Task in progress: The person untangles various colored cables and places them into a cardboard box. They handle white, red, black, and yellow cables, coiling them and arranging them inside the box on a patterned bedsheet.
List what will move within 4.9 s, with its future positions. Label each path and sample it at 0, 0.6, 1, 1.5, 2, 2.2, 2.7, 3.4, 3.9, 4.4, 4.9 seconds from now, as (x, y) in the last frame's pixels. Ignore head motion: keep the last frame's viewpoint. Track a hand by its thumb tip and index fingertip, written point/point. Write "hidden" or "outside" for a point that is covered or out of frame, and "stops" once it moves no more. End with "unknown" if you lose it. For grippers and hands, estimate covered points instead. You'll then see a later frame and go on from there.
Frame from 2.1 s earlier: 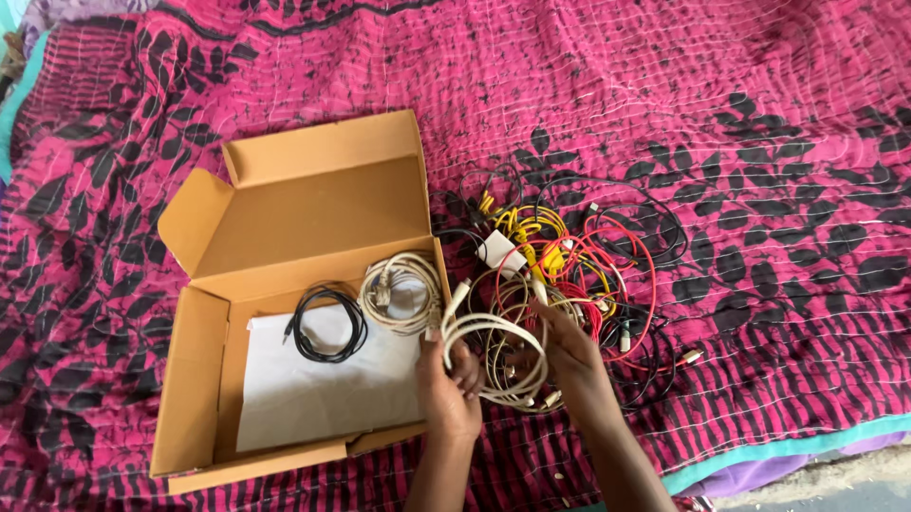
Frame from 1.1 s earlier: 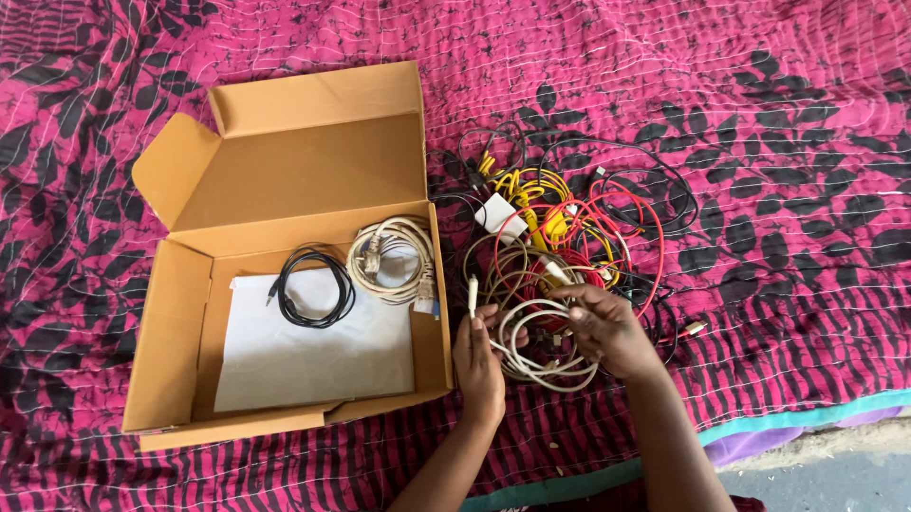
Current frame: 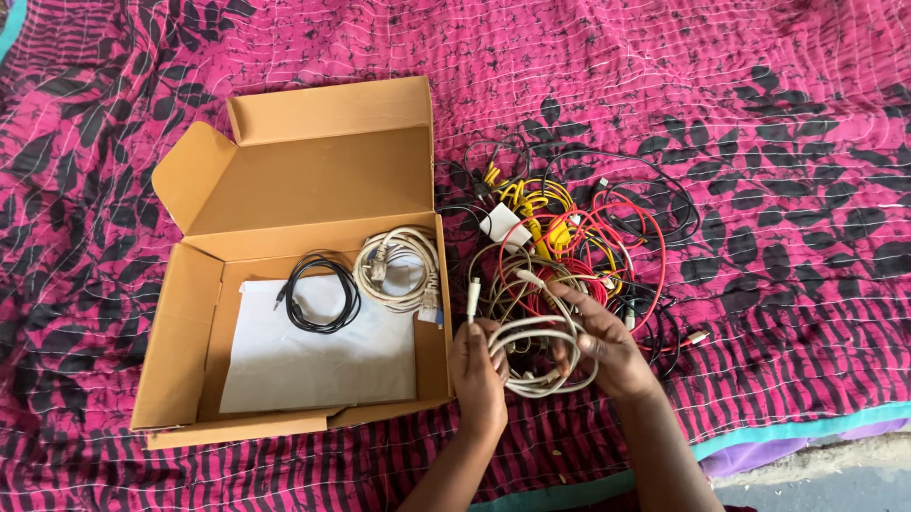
white cable: (534, 350) (540, 347) (548, 356) (536, 349) (545, 339) (555, 336) (553, 331) (524, 340) (531, 349) (532, 371) (510, 374)
left hand: (475, 328)/(497, 335) (474, 331)/(499, 337) (520, 340)/(540, 355) (482, 329)/(506, 346) (455, 332)/(487, 331) (457, 331)/(483, 336) (517, 343)/(505, 310) (463, 332)/(491, 353) (482, 325)/(516, 350) (506, 340)/(519, 370) (457, 328)/(488, 324)
right hand: (579, 336)/(553, 287) (589, 316)/(568, 314) (566, 320)/(558, 328) (580, 331)/(544, 303) (599, 320)/(582, 320) (602, 317)/(586, 315) (627, 313)/(607, 318) (577, 318)/(550, 339) (577, 320)/(549, 328) (562, 338)/(538, 354) (549, 376)/(559, 402)

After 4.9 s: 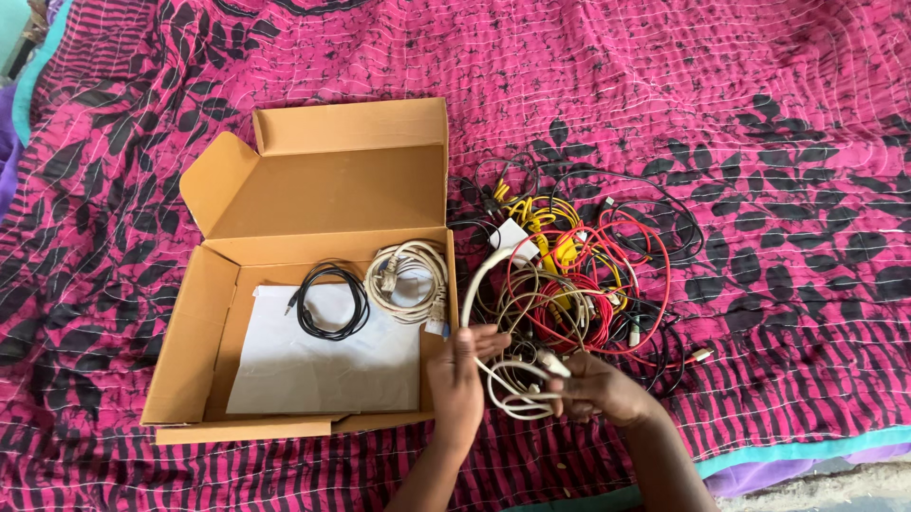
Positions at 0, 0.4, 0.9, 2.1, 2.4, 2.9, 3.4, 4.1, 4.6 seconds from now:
white cable: (515, 381) (539, 352) (536, 356) (536, 356) (542, 358) (548, 355) (541, 358) (530, 368) (544, 370)
left hand: (465, 333)/(495, 331) (508, 345)/(523, 334) (514, 346)/(528, 357) (504, 345)/(525, 356) (515, 348)/(526, 355) (517, 354)/(523, 354) (506, 353)/(513, 352) (502, 345)/(514, 348) (518, 351)/(527, 381)
right hand: (554, 384)/(564, 411) (587, 329)/(568, 353) (570, 323)/(547, 329) (546, 354)/(544, 298) (557, 359)/(550, 318) (577, 333)/(586, 325) (542, 352)/(544, 330) (533, 360)/(527, 338) (561, 343)/(548, 341)

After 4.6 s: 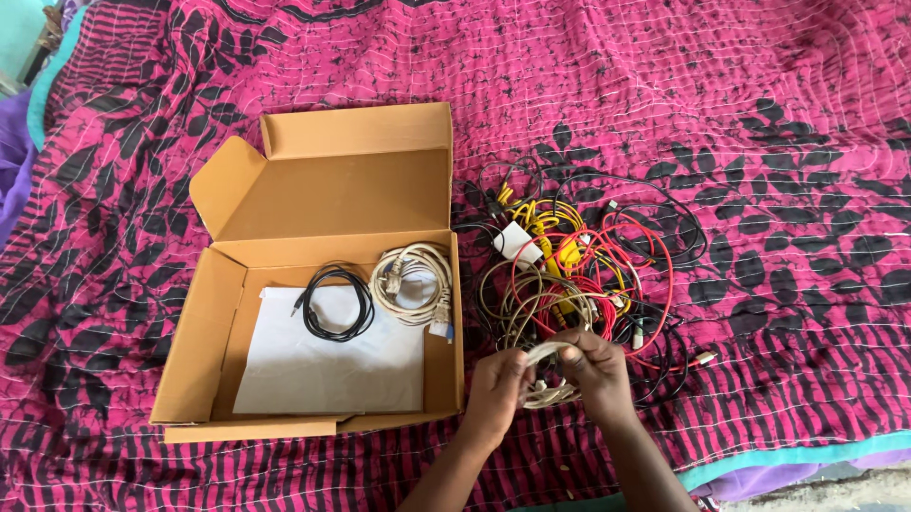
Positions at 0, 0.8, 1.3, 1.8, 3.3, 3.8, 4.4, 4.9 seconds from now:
white cable: (547, 373) (502, 342) (527, 355) (520, 355) (520, 362) (526, 356) (533, 376) (527, 380)
left hand: (520, 353)/(529, 383) (447, 340)/(470, 371) (475, 358)/(500, 388) (461, 348)/(487, 375) (475, 343)/(488, 359) (480, 348)/(501, 363) (531, 369)/(525, 329) (497, 347)/(511, 359)
right hand: (563, 346)/(550, 343) (562, 338)/(543, 353) (534, 356)/(536, 355) (555, 356)/(546, 379) (546, 379)/(541, 383) (551, 344)/(573, 318) (551, 369)/(537, 334) (545, 357)/(545, 329)

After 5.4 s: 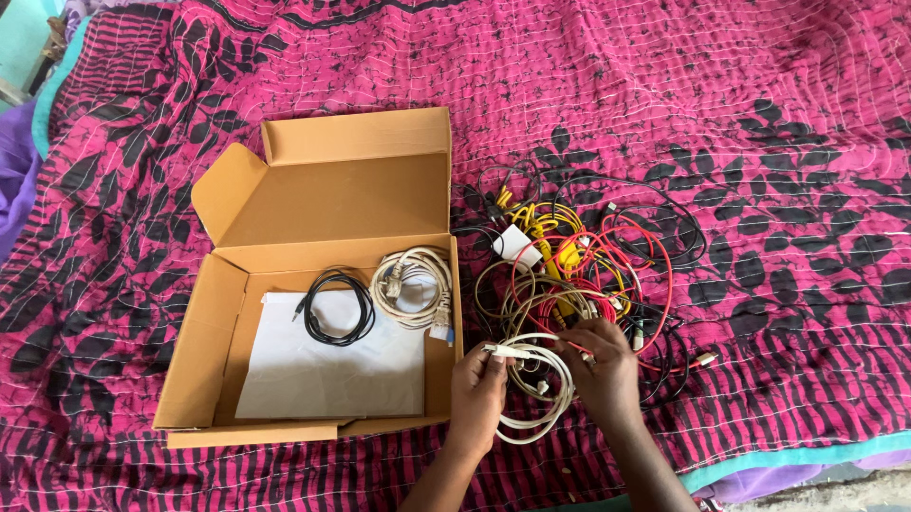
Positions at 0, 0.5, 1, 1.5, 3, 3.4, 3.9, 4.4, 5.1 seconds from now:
white cable: (531, 385) (524, 382) (530, 381) (510, 376) (418, 285) (430, 272) (431, 274) (415, 285) (381, 302)
left hand: (500, 354)/(514, 367) (491, 350)/(504, 361) (502, 347)/(509, 362) (463, 343)/(477, 364) (416, 260)/(378, 259) (451, 281)/(399, 249) (453, 282)/(399, 249) (423, 317)/(421, 311) (381, 343)/(379, 339)
right hand: (561, 344)/(564, 335) (552, 376)/(558, 373) (547, 357)/(553, 357) (556, 354)/(539, 382) (561, 330)/(547, 316) stops

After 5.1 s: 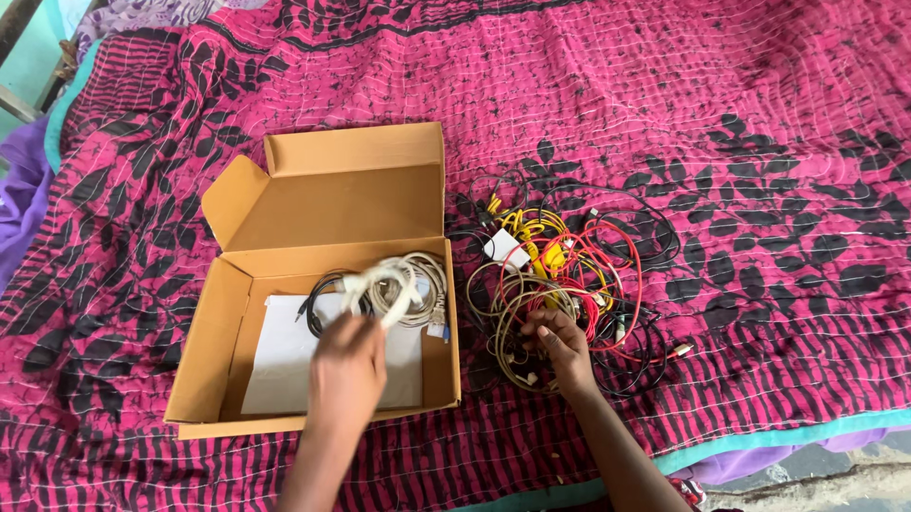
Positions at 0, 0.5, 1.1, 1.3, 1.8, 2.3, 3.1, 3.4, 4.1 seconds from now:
white cable: (380, 293) (390, 370) (391, 362) (403, 364) stops
beige USB cable: (532, 330) (532, 331) (532, 330) (532, 330) (531, 326) (524, 321) (582, 306) (597, 308) (602, 247)
left hand: (379, 335)/(377, 332) (395, 404)/(393, 403) (410, 396)/(405, 387) (428, 387)/(416, 390) (423, 377)/(422, 378) (501, 394)/(491, 362) (550, 303)/(549, 293) (565, 308)/(569, 298) (521, 220)/(529, 210)
right hand: (542, 326)/(531, 316) (542, 327)/(531, 316) (542, 326)/(531, 315) (548, 326)/(533, 315) (511, 380)/(526, 361) (519, 369)/(512, 356) (612, 304)/(616, 301) (650, 313)/(656, 298) (706, 305)/(681, 306)

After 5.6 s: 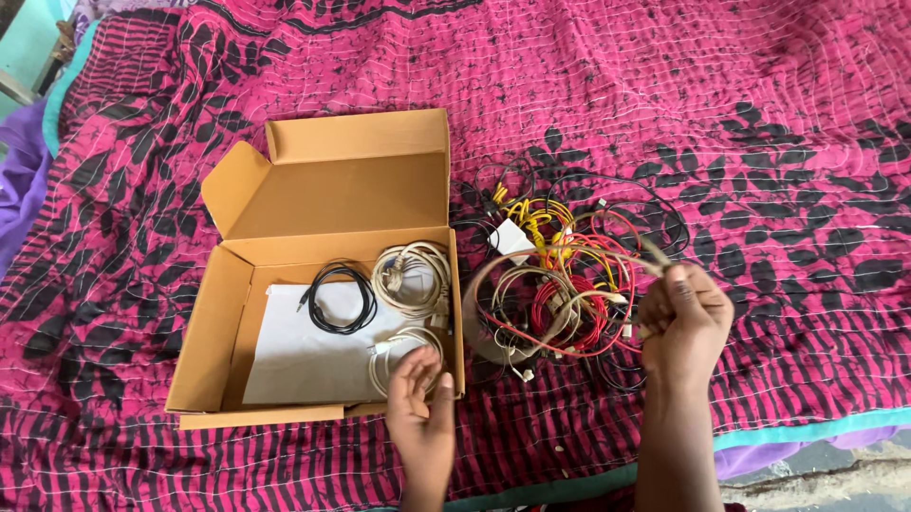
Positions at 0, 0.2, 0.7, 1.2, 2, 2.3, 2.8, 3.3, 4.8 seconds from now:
beige USB cable: (548, 292) (541, 348) (504, 387) (488, 266) (532, 275) (552, 270) (536, 285) (519, 283) (496, 310)
left hand: (446, 377)/(428, 352) (493, 390)/(461, 357) (449, 381)/(477, 377) (428, 246)/(443, 257) (445, 254)/(451, 272) (440, 255)/(448, 276) (435, 250)/(452, 272) (448, 315)/(465, 338) (439, 314)/(458, 343)
right hand: (679, 265)/(667, 283) (588, 335)/(572, 341) (534, 373)/(520, 325) (542, 294)/(559, 265) (635, 301)/(653, 265) (669, 269)/(704, 241) (631, 275)/(638, 247) (546, 297)/(541, 292) (537, 335)/(537, 324)

